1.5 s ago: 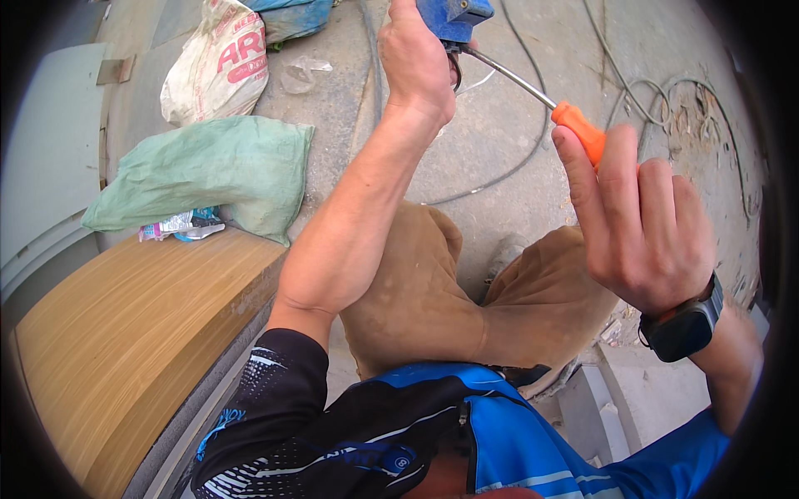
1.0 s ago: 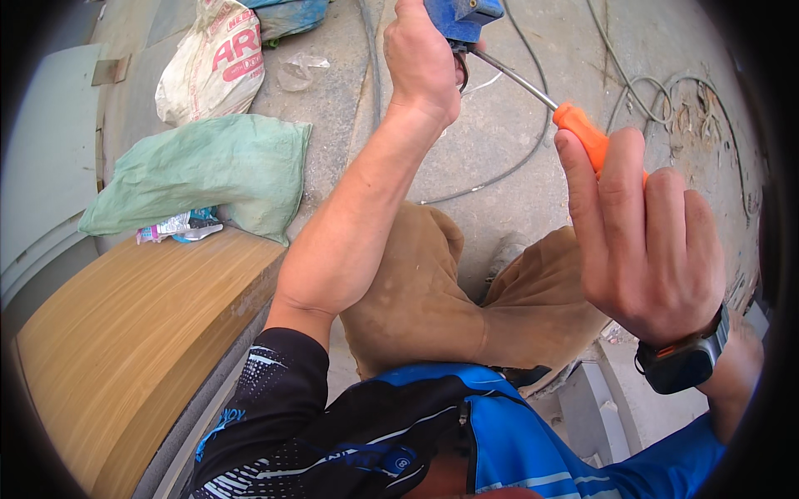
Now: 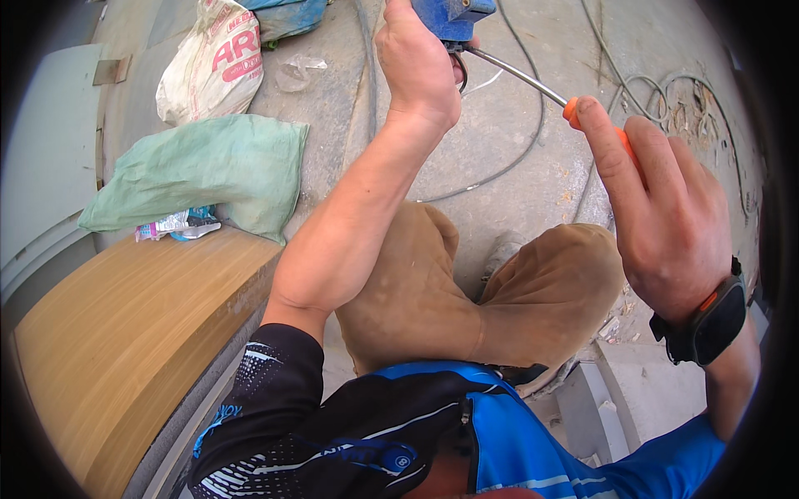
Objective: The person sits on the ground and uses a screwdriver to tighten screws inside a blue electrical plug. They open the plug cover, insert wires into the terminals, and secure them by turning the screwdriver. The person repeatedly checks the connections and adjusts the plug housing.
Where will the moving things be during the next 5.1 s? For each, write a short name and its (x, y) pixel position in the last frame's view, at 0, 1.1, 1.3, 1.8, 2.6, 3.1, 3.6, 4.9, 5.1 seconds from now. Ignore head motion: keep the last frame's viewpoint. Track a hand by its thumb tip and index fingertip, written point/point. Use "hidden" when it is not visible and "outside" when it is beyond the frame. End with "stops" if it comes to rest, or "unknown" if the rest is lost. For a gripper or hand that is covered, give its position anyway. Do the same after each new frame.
orange-handled screwdriver: (573, 112) (595, 86) (583, 83) (606, 125) (592, 89) (601, 92) (596, 91) (600, 96) (592, 92)
blue electrical plug: (452, 17) outside outside (497, 23) (504, 15) (492, 10) (508, 20) (574, 82) (522, 80)
beige plug housing cover: hidden (469, 141) (476, 145) (493, 156) (489, 157) (495, 142) (497, 139) (531, 137) (507, 135)
dark power cable with black and white wires: (462, 79) (491, 90) (501, 99) (518, 133) (512, 126) (517, 119) (519, 122) (555, 127) (528, 124)
left hand: outside/(445, 10) outside outside outside/(500, 27) outside/(529, 35) outside/(517, 23) outside/(514, 15) (573, 68)/(576, 52) (548, 62)/(543, 57)
right hand: (629, 177)/(589, 111) (539, 81)/(547, 83) (516, 71)/(522, 64) (545, 96)/(553, 80) (553, 97)/(518, 80) (580, 89)/(526, 75) (557, 88)/(535, 86) (558, 89)/(550, 103) (556, 93)/(543, 100)

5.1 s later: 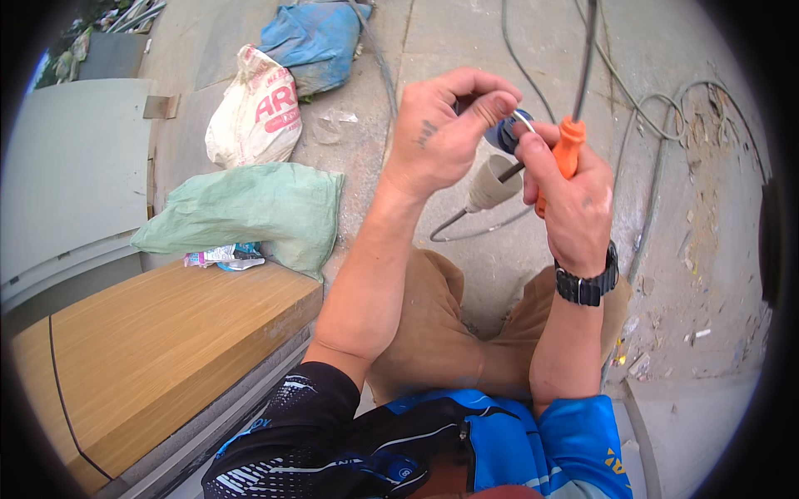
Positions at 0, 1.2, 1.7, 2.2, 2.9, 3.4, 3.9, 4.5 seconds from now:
orange-handled screwdriver: (572, 132) (593, 141) (592, 143) (576, 143) (613, 148) (581, 142) (568, 140) (556, 139)
blue electrical plug: (506, 131) (569, 121) (568, 117) (555, 116) (552, 120) (515, 98) (510, 95) (501, 90)
beige plug housing cover: (494, 183) (531, 173) (530, 169) (523, 167) (513, 192) (515, 184) (511, 186) (508, 188)
dark power cable with black and white wires: (512, 171) (547, 163) (544, 159) (537, 135) (531, 169) (530, 169) (526, 172) (522, 173)
left hand: (524, 111)/(523, 106) (525, 117)/(523, 102) (527, 101)/(532, 105) (526, 101)/(531, 108) (518, 73)/(530, 132) (499, 57)/(516, 99) (509, 56)/(504, 88) (524, 65)/(495, 77)
right hand: (535, 140)/(529, 147) (554, 142)/(554, 142) (550, 141)/(552, 138) (542, 142)/(547, 135) (567, 153)/(552, 144) (548, 145)/(556, 137) (547, 145)/(558, 140) (541, 146)/(550, 139)

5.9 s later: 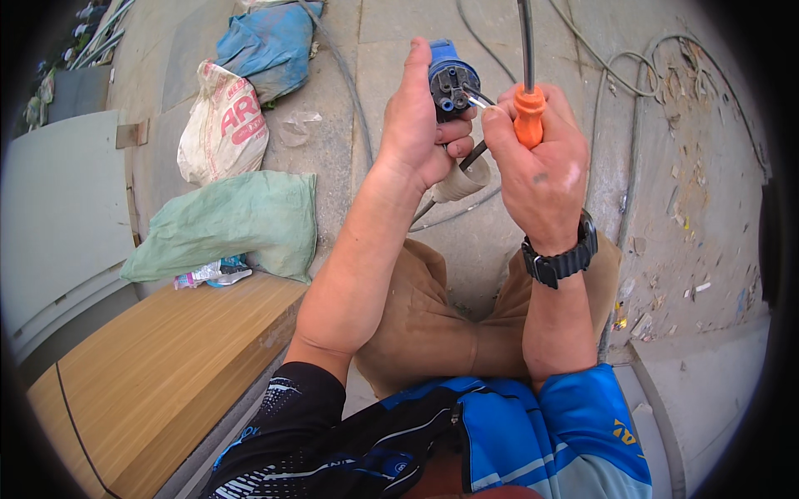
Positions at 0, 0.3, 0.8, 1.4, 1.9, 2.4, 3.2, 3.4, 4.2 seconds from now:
orange-handled screwdriver: (529, 101) (515, 100) (507, 103) (518, 102) (527, 103) (562, 97) (588, 85) (586, 79) (583, 78)
blue electrical plug: (451, 79) (451, 74) (443, 65) (450, 61) (457, 53) (461, 41) (418, 39) (425, 40) (432, 44)
beige plug housing cover: (461, 180) (460, 175) (461, 178) (457, 174) (462, 177) (457, 174) (416, 156) stops
dark power cable with black and white wires: (474, 153) (472, 155) (474, 159) (476, 151) (479, 151) (482, 147) (430, 120) (435, 122) (444, 112)
left hand: (411, 40)/(461, 88) (416, 34)/(436, 69) (441, 36)/(426, 61) (452, 43)/(437, 62) (478, 61)/(452, 41) (484, 96)/(438, 16) (432, 79)/(388, 10) (443, 84)/(400, 15) (441, 84)/(405, 15)
right hand: (494, 110)/(500, 115) (489, 112)/(500, 115) (492, 120)/(505, 114) (495, 113)/(506, 100) (502, 101)/(505, 97) (500, 107)/(504, 106) (683, 102)/(662, 80) (679, 101)/(661, 81) (671, 97)/(667, 78)

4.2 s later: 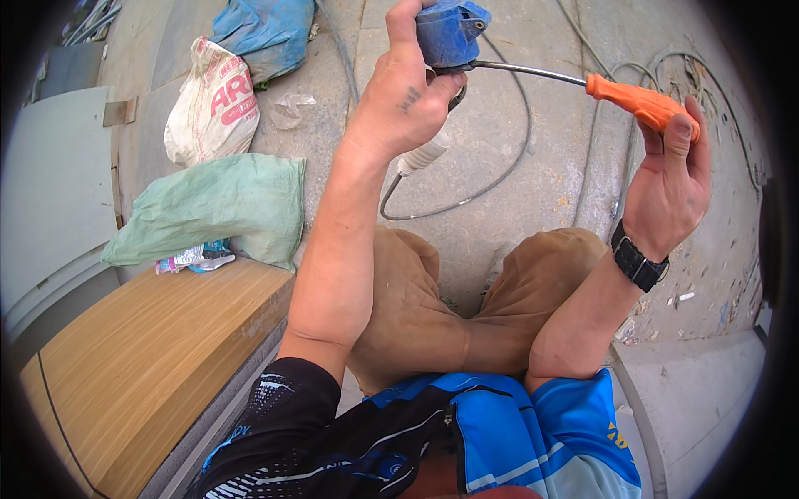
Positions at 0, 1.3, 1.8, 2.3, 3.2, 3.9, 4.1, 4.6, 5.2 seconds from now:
orange-handled screwdriver: (598, 86) (533, 132) (545, 127) (549, 132) (645, 137) (639, 133) (637, 133) (636, 127) (609, 109)
blue electrical plug: (449, 34) (448, 34) (473, 37) (479, 40) (481, 49) (487, 53) (488, 54) (487, 55) (459, 46)
beige plug housing cover: (423, 152) (443, 161) (466, 160) (468, 162) (451, 167) (450, 168) (450, 168) (450, 167) (435, 161)
dark power cable with black and white wires: (454, 104) (466, 131) (490, 140) (493, 141) (480, 135) (481, 137) (481, 137) (481, 135) (458, 128)
left hand: (454, 75)/(425, 0) (480, 84)/(429, 4) (503, 86)/(442, 2) (505, 91)/(457, 11) (493, 94)/(461, 13) unknown
right hand: (685, 118)/(680, 97) (496, 108)/(508, 96) (508, 101)/(506, 94) (511, 104)/(513, 99) (736, 193)/(723, 163) (743, 204)/(723, 161) (743, 203)/(725, 163) (743, 204)/(730, 152) (706, 136)/(697, 100)

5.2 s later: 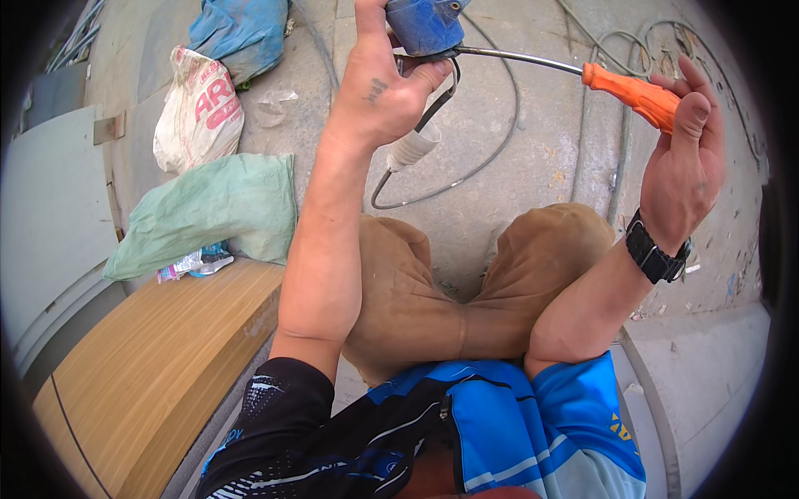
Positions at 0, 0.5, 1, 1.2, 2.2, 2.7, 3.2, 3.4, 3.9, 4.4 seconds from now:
orange-handled screwdriver: (594, 76) (591, 65) (588, 59) (583, 64) (582, 59) (579, 60) (578, 60) (563, 52) (566, 47) (594, 110)
blue electrical plug: (426, 24) (420, 24) (421, 24) (422, 25) (417, 23) (420, 24) (416, 24) (402, 22) (411, 17) (434, 32)
beige plug housing cover: (412, 146) (409, 144) (409, 144) (409, 146) (406, 142) (408, 146) (405, 147) (397, 141) (395, 141) (390, 159)
dark power cable with black and white wires: (433, 109) (429, 106) (428, 108) (429, 109) (425, 106) (427, 108) (424, 108) (413, 103) (414, 102) (419, 128)
left hand: (439, 64)/outside (436, 67)/outside (438, 67)/outside (436, 67)/outside (429, 68)/outside (430, 67)/outside (428, 67)/outside (419, 62)/outside (423, 60)/outside (422, 72)/outside
right hand: (703, 101)/(690, 62) (712, 98)/(686, 54) (695, 89)/(677, 51) (685, 86)/(673, 53) (686, 87)/(671, 47) (682, 85)/(657, 55) (666, 82)/(657, 51) (663, 76)/(650, 46) (628, 83)/(639, 45) (636, 186)/(648, 103)

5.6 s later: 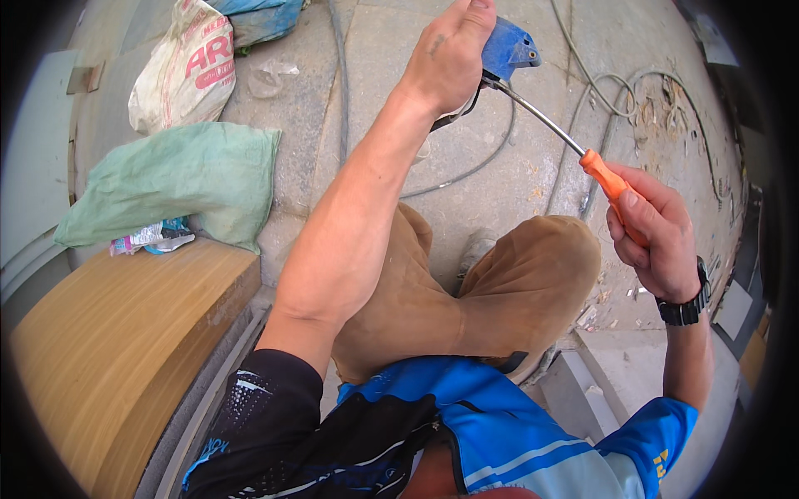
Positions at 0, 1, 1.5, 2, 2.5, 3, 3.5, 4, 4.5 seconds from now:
orange-handled screwdriver: (592, 163) (606, 151) (608, 169) (609, 205) (605, 219) (475, 125) (508, 118) (581, 154) (584, 150)
blue electrical plug: (504, 50) (496, 41) (471, 62) (498, 59) (512, 71) outside outside (508, 22) (581, 104)
beige plug housing cover: (422, 148) (420, 151) (423, 161) (446, 157) (449, 170) (414, 133) (448, 107) (523, 118) (512, 168)
dark power cable with black and white wires: (443, 121) (434, 123) (431, 135) (477, 111) (483, 124) (430, 105) (482, 88) (551, 119) (512, 211)
left hand: (482, 2)/(496, 37) outside/(492, 17) outside outside outside outside outside (531, 23)/outside (559, 133)/(547, 27)
right hand: (617, 201)/(607, 163) (629, 194)/(625, 152) (640, 218)/(624, 173) (635, 252)/(614, 198) (642, 247)/(604, 210) (431, 153)/(449, 140) (439, 133)/(465, 92) (490, 153)/(550, 114) (537, 203)/(520, 98)

